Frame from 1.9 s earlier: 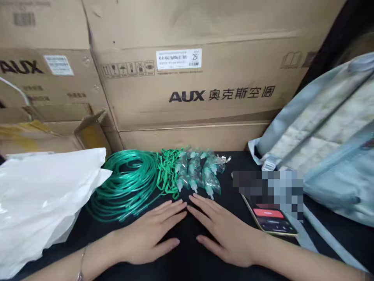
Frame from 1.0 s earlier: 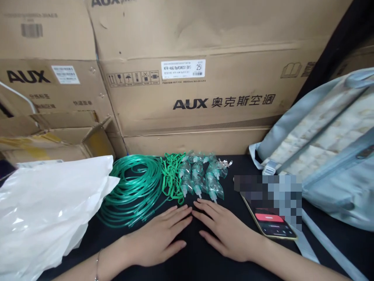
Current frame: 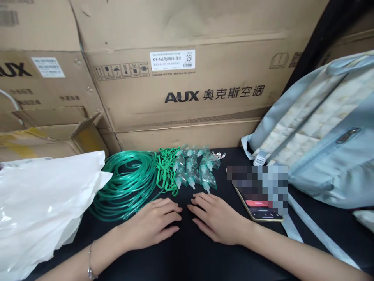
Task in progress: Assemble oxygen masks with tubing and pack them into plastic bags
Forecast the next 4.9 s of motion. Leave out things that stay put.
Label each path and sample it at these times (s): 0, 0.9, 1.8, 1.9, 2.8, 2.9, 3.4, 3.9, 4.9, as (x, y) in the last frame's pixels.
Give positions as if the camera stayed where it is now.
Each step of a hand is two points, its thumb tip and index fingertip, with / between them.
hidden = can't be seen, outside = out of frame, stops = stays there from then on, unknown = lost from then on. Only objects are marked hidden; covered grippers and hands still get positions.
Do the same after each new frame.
clear green oxygen mask: (207, 178) (215, 180) (187, 203) (186, 202) (185, 197) (184, 197) (182, 200) (181, 203) (181, 204)
small metal nose clip: hidden hidden hidden (223, 157) (190, 180) (190, 180) (190, 180) (185, 189) (183, 190)
left hand: (177, 227)/(183, 221) (180, 222)/(189, 209) (187, 203)/(192, 190) (186, 201)/(191, 188) (182, 191)/(184, 180) (182, 191)/(184, 180) (188, 198)/(186, 183) (194, 207)/(188, 190) (190, 200)/(188, 190)
right hand: (195, 220)/(187, 210) (221, 179)/(221, 177) (227, 157)/(223, 156) (223, 157)/(221, 155) (192, 180)/(191, 181) (193, 180)/(190, 177) (193, 183)/(188, 177) (191, 191)/(183, 189) (191, 192)/(184, 193)

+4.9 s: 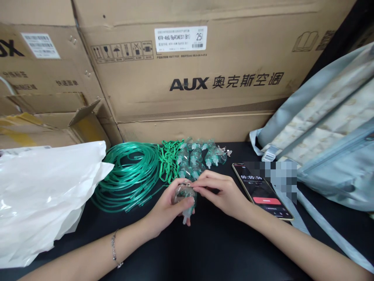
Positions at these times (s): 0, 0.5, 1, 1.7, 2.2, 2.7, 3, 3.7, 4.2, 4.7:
clear green oxygen mask: (185, 200) (188, 200) (191, 203) (193, 206) (190, 207) (189, 207) (189, 207) (193, 204) (190, 202) (189, 194)
small metal nose clip: (189, 186) (190, 187) (193, 189) (195, 192) (194, 194) (193, 194) (193, 196) (193, 191) (191, 190) (190, 189)
left hand: (196, 197)/(193, 185) (194, 198)/(193, 187) (188, 187)/(188, 196) (191, 192)/(190, 200) (191, 196)/(192, 195) (191, 196)/(190, 196) (193, 199)/(189, 199) (193, 196)/(190, 197) (191, 190)/(188, 194) (185, 185)/(187, 190)
right hand: (197, 188)/(189, 188) (199, 190)/(191, 191) (201, 195)/(196, 196) (204, 195)/(200, 196) (199, 197)/(199, 181) (198, 193)/(195, 186) (196, 194)/(204, 195) (196, 191)/(204, 192) (194, 193)/(199, 190) (193, 197)/(187, 181)

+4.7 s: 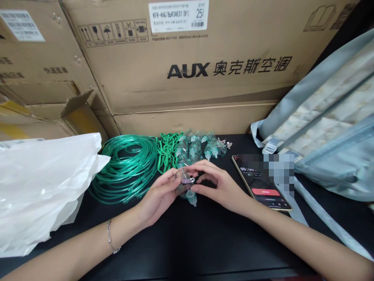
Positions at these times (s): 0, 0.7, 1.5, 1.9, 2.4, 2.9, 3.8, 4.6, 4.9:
clear green oxygen mask: (186, 186) (196, 200) (185, 197) (187, 199) (185, 200) (184, 203) (185, 198) (185, 196) (184, 192)
left hand: (183, 176)/(184, 182) (189, 186)/(189, 183) (186, 180)/(190, 178) (186, 180)/(192, 180) (188, 180)/(193, 182) (189, 182)/(192, 181) (190, 187)/(196, 172) (188, 184)/(193, 169) (188, 184)/(193, 167)
right hand: (191, 188)/(185, 173) (186, 194)/(181, 175) (187, 188)/(183, 177) (189, 188)/(180, 173) (187, 188)/(192, 185) (186, 187)/(196, 190) (192, 186)/(192, 183) (190, 189)/(195, 189) (191, 188)/(195, 180)

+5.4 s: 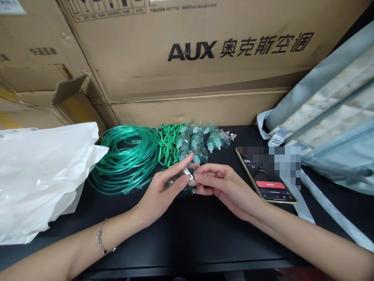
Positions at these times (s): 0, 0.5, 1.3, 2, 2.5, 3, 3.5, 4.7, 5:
clear green oxygen mask: (185, 181) (186, 182) (182, 181) (194, 186) (188, 187) (190, 182) (196, 191) (193, 186) (193, 186)
small metal nose clip: (188, 173) (189, 175) (187, 173) (192, 173) (191, 173) (193, 168) (195, 178) hidden hidden
left hand: (189, 176)/(194, 154) (192, 177)/(196, 159) (191, 175)/(192, 156) (188, 176)/(188, 174) (186, 172)/(185, 166) (195, 186)/(194, 169) (198, 195)/(190, 179) (173, 209)/(178, 184) (173, 209)/(183, 183)
right hand: (195, 177)/(195, 176) (195, 176)/(194, 175) (193, 179)/(192, 170) (200, 174)/(196, 171) (199, 177)/(197, 172) (201, 174)/(201, 171) (203, 181)/(198, 177) (218, 196)/(206, 186) (217, 195)/(203, 183)

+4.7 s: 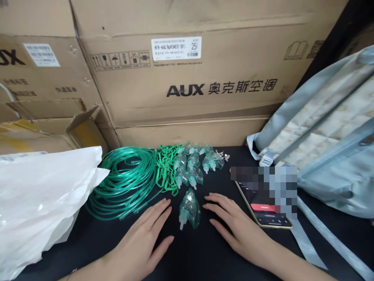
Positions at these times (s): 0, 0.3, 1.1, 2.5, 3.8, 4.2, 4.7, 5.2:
clear green oxygen mask: (189, 209) (189, 209) (189, 209) (186, 195) (174, 191) (171, 191) (175, 195) (180, 207)
small metal nose clip: hidden hidden hidden hidden (170, 178) (167, 179) (170, 184) (179, 191)
green elastic strap: hidden hidden hidden hidden (170, 155) (168, 150) (186, 112) (195, 210)
left hand: (168, 235)/(174, 207) (169, 236)/(179, 205) (169, 235)/(179, 205) (181, 205)/(180, 199) (175, 195)/(170, 179) (172, 197)/(167, 181) (174, 202)/(170, 183) (177, 213)/(183, 188)
right hand: (213, 220)/(202, 208) (212, 218)/(199, 205) (213, 219)/(199, 204) (186, 204)/(194, 208) (172, 153)/(171, 157) (170, 143)/(167, 146) (207, 105)/(204, 101) (195, 213)/(199, 211)

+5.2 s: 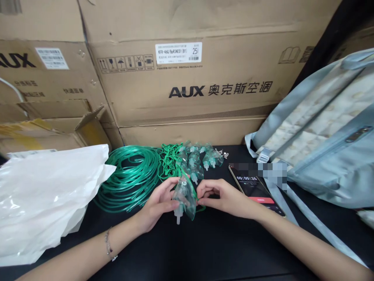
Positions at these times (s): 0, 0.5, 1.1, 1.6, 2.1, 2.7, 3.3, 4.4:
clear green oxygen mask: (184, 198) (196, 224) (193, 216) (180, 186) stops
small metal nose clip: (183, 183) (199, 211) (195, 204) (178, 175) (178, 175) (180, 175) (181, 175) (185, 174)
green elastic strap: (198, 201) (211, 212) (216, 208) (207, 215) (206, 216) (205, 218) stops
left hand: (182, 202)/(187, 182) (191, 235)/(201, 207) (190, 225)/(197, 201) (180, 188)/(178, 175) (178, 187)/(178, 175) (179, 188)/(180, 175) (180, 188)/(182, 175) (181, 191)/(179, 176)
right hand: (198, 204)/(201, 202) (188, 180)/(184, 176) (203, 163)/(196, 170) (194, 177)/(191, 177) (194, 176)/(197, 176) (191, 179)/(192, 181) (190, 182)/(191, 186) (192, 183)/(190, 183)

